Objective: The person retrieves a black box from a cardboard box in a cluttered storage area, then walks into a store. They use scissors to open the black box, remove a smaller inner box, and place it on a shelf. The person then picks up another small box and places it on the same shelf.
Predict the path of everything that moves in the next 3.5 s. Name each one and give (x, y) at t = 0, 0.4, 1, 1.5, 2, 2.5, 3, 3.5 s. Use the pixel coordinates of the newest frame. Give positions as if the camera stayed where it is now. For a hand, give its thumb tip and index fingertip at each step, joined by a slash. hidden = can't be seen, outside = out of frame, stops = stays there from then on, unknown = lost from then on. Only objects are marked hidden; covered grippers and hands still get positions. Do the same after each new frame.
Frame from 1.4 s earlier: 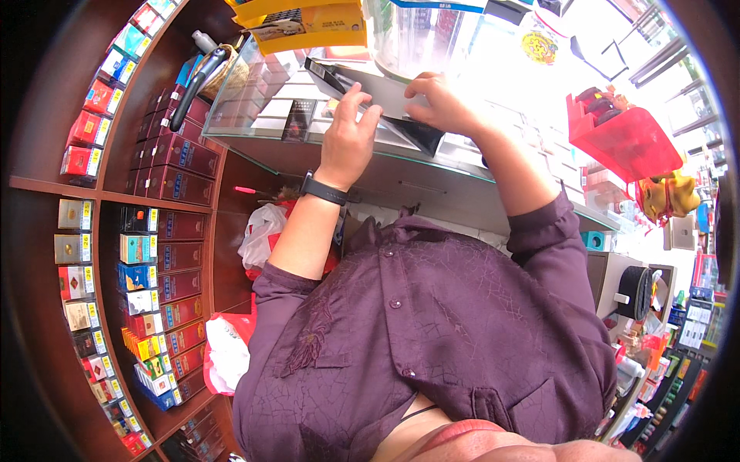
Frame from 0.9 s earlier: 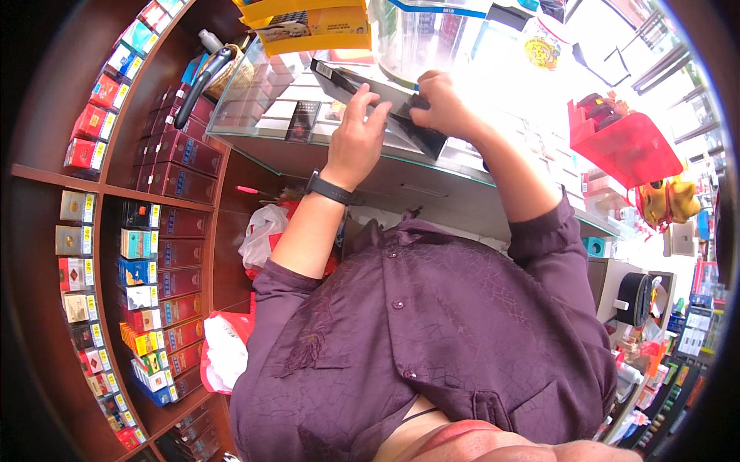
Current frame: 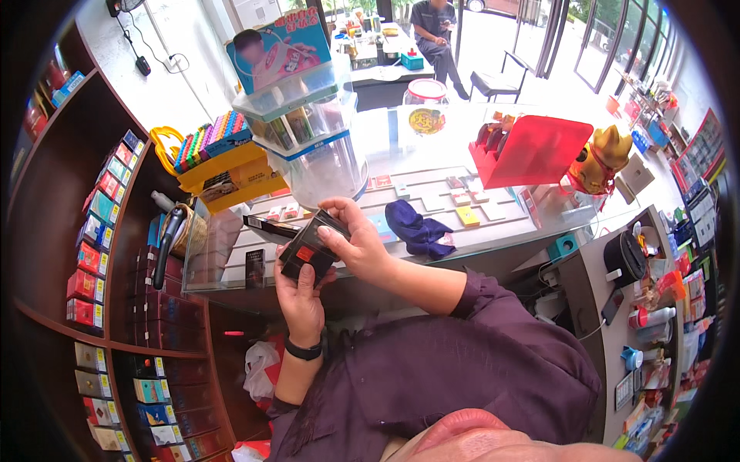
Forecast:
small black box with red label: (312, 247) (298, 293) (303, 301) (312, 302) (303, 308) (148, 369) (136, 358) (137, 359)
left hand: (306, 265)/(290, 242) (282, 297)/(273, 281) (276, 302)/(284, 284) (287, 296)/(288, 281) (286, 313)/(276, 299) (151, 370)/(136, 363) (138, 360)/(127, 354) (148, 364)/(131, 357)
right hand: (316, 234)/(317, 208) (319, 313)/(287, 276) (318, 326)/(300, 294) (324, 323)/(309, 290) (334, 317)/(309, 281) (332, 290)/(318, 290) (325, 294)/(312, 297) (329, 296)/(316, 298)

